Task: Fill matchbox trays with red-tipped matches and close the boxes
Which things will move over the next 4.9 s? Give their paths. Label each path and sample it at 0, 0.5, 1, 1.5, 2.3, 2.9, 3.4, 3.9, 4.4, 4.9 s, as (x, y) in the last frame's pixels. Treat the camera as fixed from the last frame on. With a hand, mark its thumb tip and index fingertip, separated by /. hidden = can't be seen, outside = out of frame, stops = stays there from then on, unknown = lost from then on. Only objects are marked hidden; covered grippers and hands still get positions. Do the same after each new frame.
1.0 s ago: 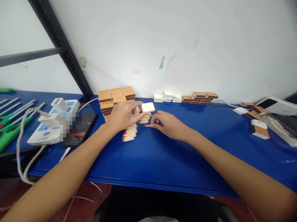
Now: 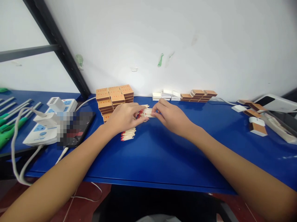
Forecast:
white matchbox tray: (146, 113) (144, 104) (144, 104) (145, 104) (147, 111) (145, 105) (145, 108) (148, 113) (147, 109) (144, 103)
red-tipped match: hidden hidden (142, 125) (142, 126) (148, 112) hidden hidden hidden hidden hidden
red-tipped match: hidden hidden hidden (142, 124) (142, 124) (142, 125) (147, 115) (149, 114) hidden hidden
left hand: (148, 118)/(146, 110) (143, 110)/(140, 104) (143, 110)/(139, 106) (143, 110)/(139, 107) (148, 117)/(145, 110) (143, 111)/(140, 105) (143, 113)/(140, 109) (148, 119)/(147, 111) (147, 114)/(143, 110) (144, 110)/(138, 107)
right hand: (154, 113)/(153, 114) (146, 122)/(145, 122) (147, 123)/(146, 123) (146, 124)/(146, 126) (154, 112)/(153, 112) (146, 123)/(146, 124) (153, 115)/(153, 115) (154, 114)/(154, 113) (153, 111)/(153, 111) (147, 122)/(147, 123)

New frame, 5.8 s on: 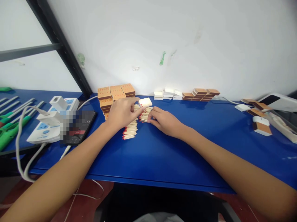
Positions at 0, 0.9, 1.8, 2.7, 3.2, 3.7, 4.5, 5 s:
white matchbox tray: (145, 102) (146, 108) (145, 102) (145, 106) (147, 106) (145, 103) (147, 109) (145, 104)
red-tipped match: (145, 121) (152, 111) hidden hidden hidden hidden hidden hidden
red-tipped match: hidden hidden (144, 120) (148, 117) (149, 107) hidden hidden hidden
red-tipped match: hidden hidden hidden hidden hidden (144, 120) (149, 111) hidden
left hand: (144, 108)/(140, 106) (146, 113)/(140, 112) (144, 107)/(140, 103) (144, 111)/(139, 110) (146, 112)/(141, 110) (143, 109)/(139, 107) (146, 115)/(143, 110) (144, 110)/(139, 109)
right hand: (149, 120)/(149, 121) (157, 110)/(158, 110) (149, 120)/(149, 121) (152, 116)/(153, 117) (155, 108)/(154, 110) (149, 120)/(149, 120) (155, 111)/(155, 111) (154, 114)/(154, 114)

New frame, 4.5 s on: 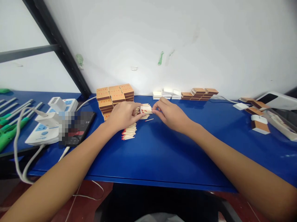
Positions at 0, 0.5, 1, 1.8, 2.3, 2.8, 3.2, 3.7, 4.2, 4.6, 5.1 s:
white matchbox tray: (146, 109) (144, 104) stops
red-tipped match: (149, 120) (149, 120) (144, 120) (146, 117) (146, 107) hidden hidden hidden hidden hidden hidden
left hand: (145, 115)/(142, 110) (143, 110)/(137, 109) (141, 110)/(138, 107) (142, 111)/(137, 111) (144, 108)/(135, 110) (141, 109)/(137, 103) (141, 109)/(137, 103) (142, 109)/(138, 105) stops
right hand: (154, 111)/(154, 111) (153, 113)/(153, 114) (147, 119)/(147, 120) (151, 115)/(151, 116) (151, 110)/(150, 112) (146, 119)/(145, 120) (145, 118)/(144, 119) (145, 118)/(143, 119) (145, 119)/(143, 119) (144, 119)/(141, 118) (145, 119)/(147, 119)

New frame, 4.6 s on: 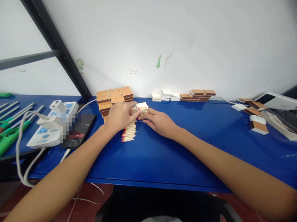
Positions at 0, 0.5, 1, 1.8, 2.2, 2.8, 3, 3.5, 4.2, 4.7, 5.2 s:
white matchbox tray: (142, 106) (143, 107) (146, 113) (142, 105) (143, 107) (143, 108) (144, 109) (146, 112) (142, 107) (143, 109) (147, 113)
red-tipped match: (141, 121) (141, 122) (146, 114) hidden hidden hidden hidden hidden hidden hidden hidden
red-tipped match: hidden hidden hidden (146, 119) (151, 116) (155, 117) (154, 117) (147, 113) hidden hidden hidden
red-tipped match: hidden hidden hidden (145, 123) (145, 123) (145, 123) (145, 123) (145, 123) (144, 124) (146, 123) (148, 113)
left hand: (140, 112)/(137, 109) (140, 112)/(137, 108) (146, 118)/(145, 110) (142, 110)/(136, 109) (142, 112)/(136, 110) (143, 112)/(138, 110) (143, 114)/(139, 111) (147, 117)/(142, 113) (141, 111)/(135, 112) (142, 113)/(137, 111) (146, 117)/(144, 111)
right hand: (144, 121)/(141, 120) (145, 121)/(146, 121) (150, 112)/(150, 113) (150, 118)/(151, 119) (156, 114)/(156, 116) (158, 118)/(159, 117) (157, 117)/(159, 118) (151, 113)/(152, 114) (147, 122)/(148, 123) (149, 121)/(151, 122) (151, 112)/(152, 112)

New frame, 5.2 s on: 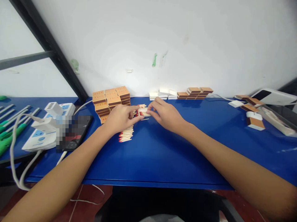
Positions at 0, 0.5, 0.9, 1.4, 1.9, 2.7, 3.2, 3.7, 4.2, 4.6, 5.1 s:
white matchbox tray: (144, 112) (139, 105) (139, 105) (139, 106) (146, 115) (144, 112) (140, 105) (139, 105) (140, 106) (144, 111) (141, 107)
red-tipped match: (145, 119) (144, 120) (140, 120) (145, 122) (147, 113) hidden hidden hidden hidden hidden hidden
red-tipped match: hidden hidden hidden hidden hidden hidden hidden (141, 119) (146, 119) (145, 110) hidden
left hand: (143, 117)/(141, 111) (138, 110)/(133, 107) (138, 110)/(133, 107) (139, 111)/(133, 112) (145, 120)/(142, 114) (145, 118)/(142, 112) (140, 110)/(136, 107) (139, 110)/(134, 107) (139, 111)/(134, 111) (143, 116)/(141, 111) (142, 112)/(137, 110)
right hand: (148, 112)/(149, 112) (145, 119)/(145, 120) (141, 119)/(141, 118) (146, 121)/(148, 122) (148, 111)/(149, 112) (149, 113)/(149, 114) (149, 110)/(147, 111) (146, 118)/(146, 119) (150, 118)/(150, 120) (151, 109)/(152, 110) (150, 110)/(150, 111)

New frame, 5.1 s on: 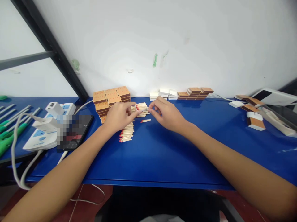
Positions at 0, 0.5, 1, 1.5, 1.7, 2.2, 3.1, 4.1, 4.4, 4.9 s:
white matchbox tray: (142, 107) (141, 107) (147, 115) (140, 107) (140, 107) (144, 112) (146, 112) (143, 107) (139, 103) (140, 105)
red-tipped match: (146, 120) (145, 121) (147, 113) hidden hidden hidden hidden hidden hidden hidden
red-tipped match: (146, 121) (146, 121) (146, 121) (146, 121) (146, 122) (146, 111) hidden hidden hidden hidden
left hand: (142, 112)/(137, 110) (141, 112)/(135, 112) (145, 120)/(145, 112) (140, 111)/(135, 109) (140, 112)/(136, 109) (144, 116)/(141, 111) (146, 118)/(144, 109) (143, 112)/(139, 106) (139, 108)/(135, 106) (139, 110)/(135, 105)
right hand: (150, 110)/(150, 111) (149, 121)/(149, 122) (150, 112)/(151, 112) (149, 118)/(150, 118) (150, 120)/(151, 122) (152, 110)/(153, 111) (151, 110)/(152, 111) (151, 107)/(150, 109) (144, 117)/(144, 118) (150, 115)/(151, 116)

